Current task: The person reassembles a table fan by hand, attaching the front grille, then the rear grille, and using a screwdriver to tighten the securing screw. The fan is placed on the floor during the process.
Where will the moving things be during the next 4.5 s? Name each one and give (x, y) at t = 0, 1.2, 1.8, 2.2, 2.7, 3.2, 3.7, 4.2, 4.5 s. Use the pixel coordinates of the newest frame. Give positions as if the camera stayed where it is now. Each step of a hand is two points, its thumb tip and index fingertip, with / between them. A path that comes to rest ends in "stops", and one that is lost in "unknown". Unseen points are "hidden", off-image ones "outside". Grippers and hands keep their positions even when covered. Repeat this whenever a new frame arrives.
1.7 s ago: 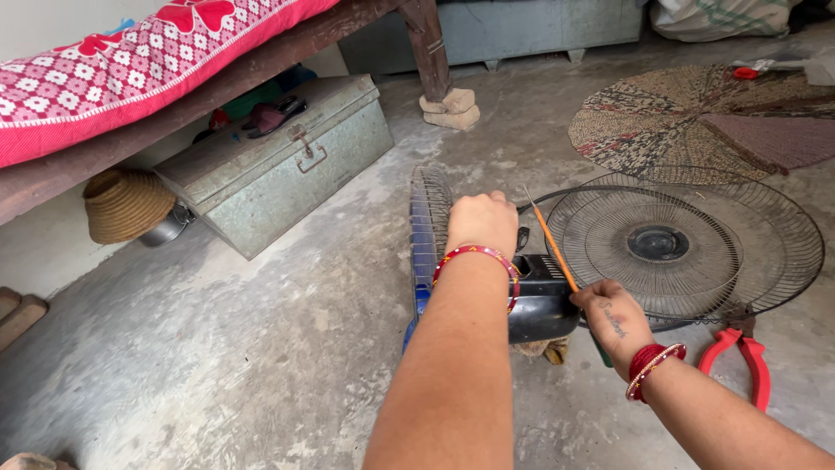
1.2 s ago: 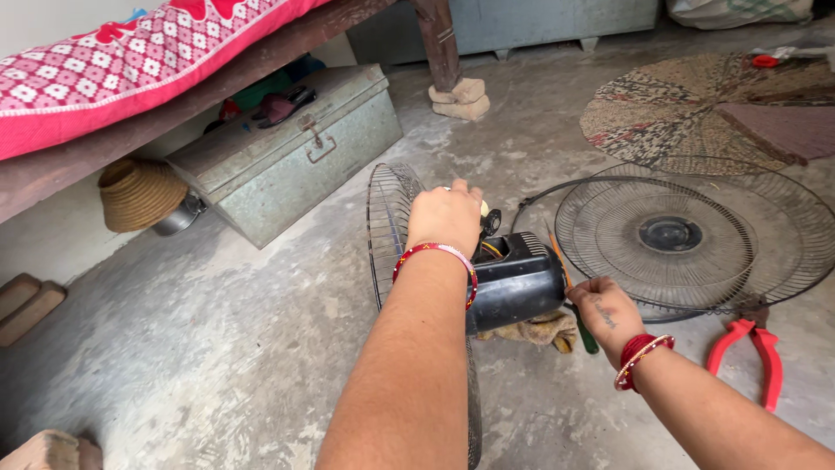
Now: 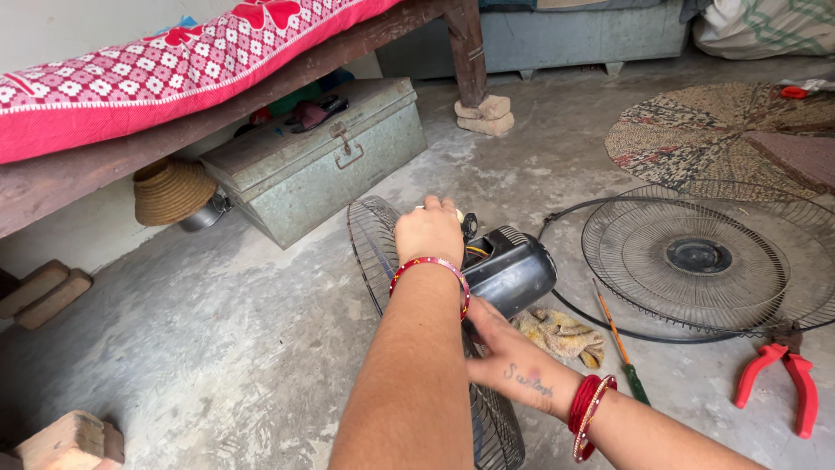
table fan with blue blades: (472, 300) (459, 304) (447, 361) (437, 362) (455, 396) (444, 389) (432, 391) (411, 402) (386, 406)
left hand: (446, 223)/(440, 210) (477, 248)/(450, 216) (378, 242)/(385, 235) (350, 253)/(357, 232) (363, 285)/(371, 261) (359, 295)/(330, 272) (434, 347)/(408, 298) (467, 332)/(449, 291) (495, 323)/(464, 287)
right hand: (447, 366)/(443, 291) (517, 282)/(501, 240) (458, 237)/(458, 218) (454, 252)/(461, 217) (482, 264)/(477, 253) (507, 275)/(521, 264) (529, 317)/(530, 307) (540, 328)/(540, 321) (571, 319)/(561, 318)

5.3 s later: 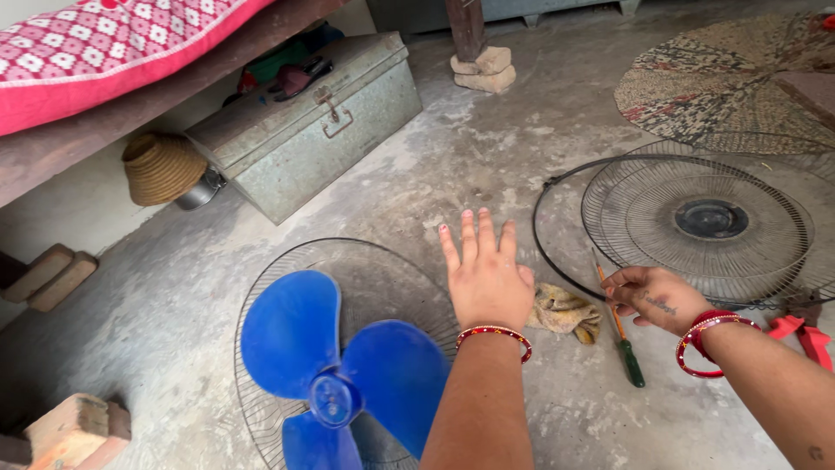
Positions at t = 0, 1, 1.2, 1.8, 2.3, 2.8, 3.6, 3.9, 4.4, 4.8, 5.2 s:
round wire front grille: (711, 219) (704, 222) (706, 223) (709, 230) (673, 202) (622, 161) (479, 120) (409, 94) (300, 124) (191, 125) (205, 129)
left hand: (521, 267)/(505, 221) (648, 278)/(654, 236) (648, 279)/(656, 237) (639, 283)/(649, 239) (609, 264)/(615, 212) (533, 236)/(531, 170) (319, 243)/(304, 168) (217, 218)/(161, 159) (21, 222)/outside outside outside
right hand: (613, 290)/(606, 292) (715, 326)/(709, 287) (723, 324)/(714, 292) (742, 315)/(719, 301) (691, 275)/(699, 266) (611, 222)/(624, 215) (408, 218)/(419, 205) (283, 211)/(297, 194) (83, 242)/(100, 213) outside outside

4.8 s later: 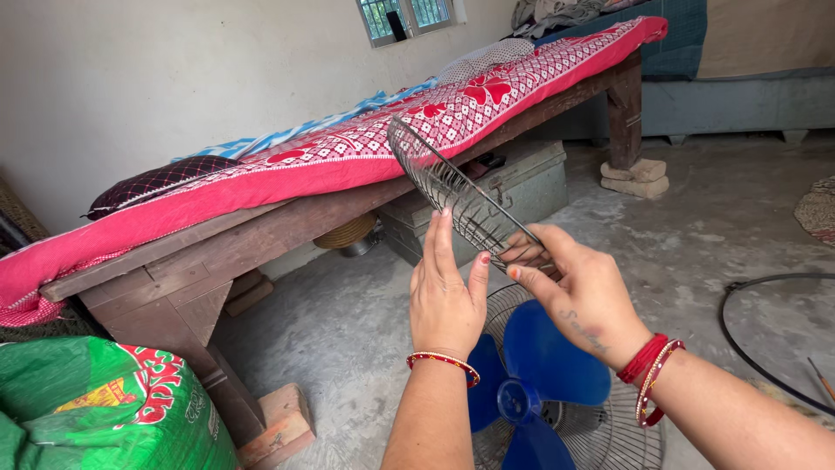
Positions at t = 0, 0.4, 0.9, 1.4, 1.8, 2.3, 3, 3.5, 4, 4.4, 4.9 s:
round wire front grille: (463, 202) (473, 206) (451, 338) (497, 391) (513, 400) (511, 407) (592, 449) (607, 462) (605, 460) (605, 437) (616, 439)
left hand: (484, 255)/(441, 209) (467, 244)/(436, 207) (436, 328)/(406, 338) (523, 391)/(483, 389) (540, 396)/(497, 394) (539, 397)/(495, 398) (536, 407)/(483, 390) (537, 412)/(462, 395) (495, 405)/(448, 416) (498, 391)/(452, 398) (526, 401)/(456, 396)
right hand: (514, 271)/(513, 239) (519, 235)/(524, 208) (552, 306)/(552, 294) (611, 374)/(610, 362) (611, 383)/(622, 354) (587, 412)/(642, 349) (651, 359)/(670, 319) (698, 397)/(738, 381) (708, 402)/(747, 403) (700, 381)/(749, 380) (713, 388)/(751, 387)

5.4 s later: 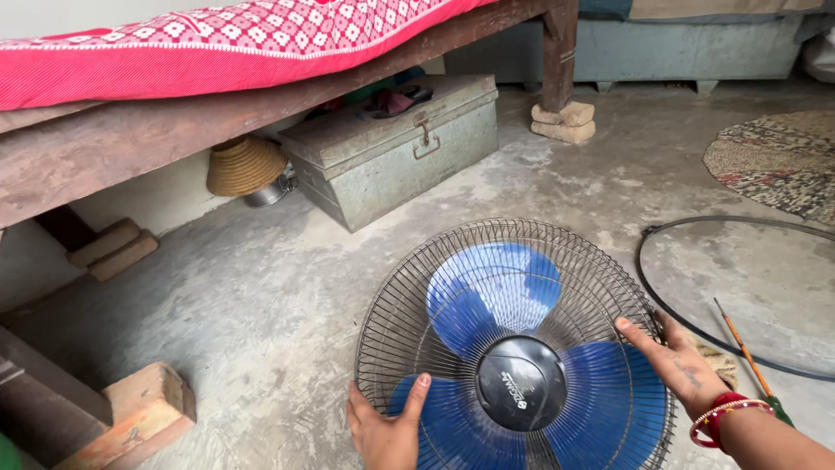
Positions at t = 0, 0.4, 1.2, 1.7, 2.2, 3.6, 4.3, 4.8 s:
left hand: (428, 379)/(344, 385) (429, 388)/(344, 384) (430, 389)/(346, 387) (431, 398)/(344, 393) (428, 397)/(342, 397) (544, 355)/(480, 310) (800, 336)/(761, 281) (827, 352)/(801, 307)
right hand: (624, 324)/(661, 310) (619, 327)/(655, 312) (617, 338)/(660, 312) (615, 345)/(657, 316) (612, 348)/(657, 315) (677, 337)/(694, 326) (792, 386)/(790, 385) (799, 430)/(804, 403)

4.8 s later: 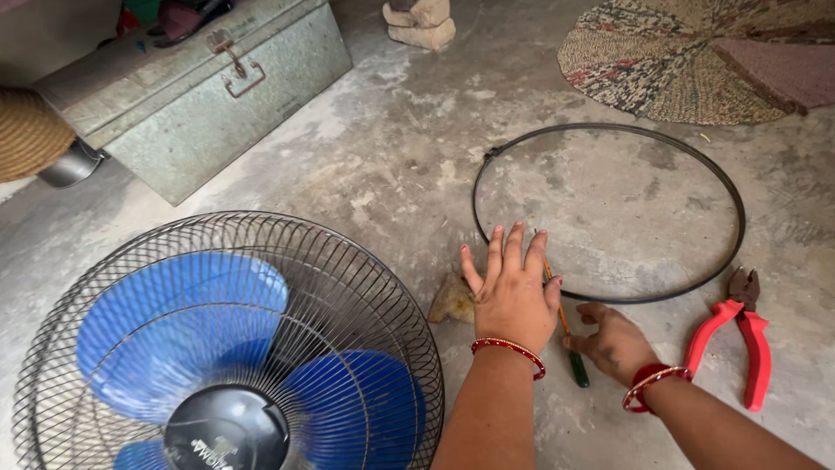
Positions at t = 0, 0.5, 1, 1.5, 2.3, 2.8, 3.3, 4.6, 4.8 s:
black grille rim ring: (608, 213) (608, 213) (611, 239) (600, 191) outside outside (452, 66) (362, 288) (342, 310)
left hand: (557, 280)/(539, 234) (546, 295)/(547, 262) (554, 304)/(570, 271) (542, 251)/(549, 234) (372, 111)/(374, 99) (205, 195)/(211, 163) (113, 257)/(125, 233) outside/(9, 439) outside/(2, 450)
right hand: (571, 341)/(586, 310) (578, 372)/(570, 354) (611, 333)/(607, 319) (621, 244)/(622, 193) (599, 184)/(660, 164) (538, 163)/(538, 169) (443, 222)/(442, 223) (284, 282)/(298, 265) (317, 237)/(322, 202)

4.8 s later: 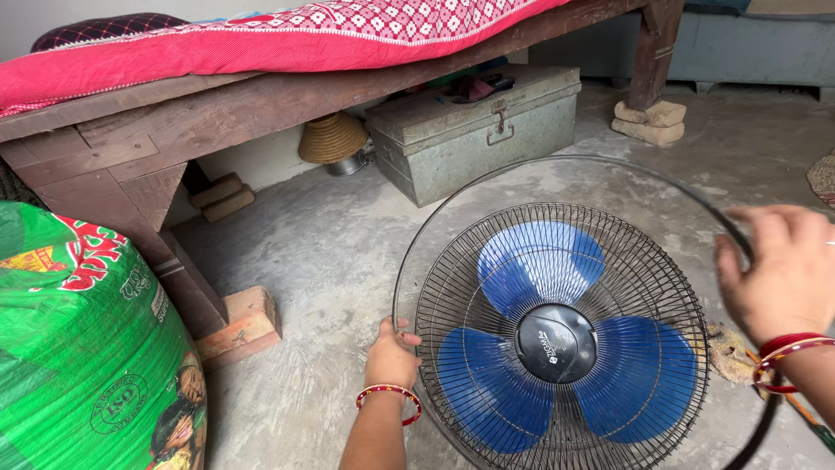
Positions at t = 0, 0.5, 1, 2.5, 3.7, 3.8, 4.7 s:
table fan with blue blades: (556, 339) (556, 339) (556, 339) (556, 339) (562, 321) stops
round wire front grille: (556, 343) (556, 343) (556, 343) (556, 343) (561, 328) stops
black grille rim ring: (587, 326) (573, 331) (574, 339) (568, 338) (576, 320) (574, 319) (563, 321)
left hand: (406, 350)/(406, 320) (405, 351)/(401, 331) (420, 350)/(413, 333) (419, 319)/(418, 306) (477, 230)/(470, 239) stops
right hand: (723, 247)/(735, 227) (725, 288)/(726, 283) (726, 303)/(729, 295) (693, 281)/(692, 279) (662, 240)/(659, 258) (663, 240)/(657, 257) (653, 230)/(653, 243)

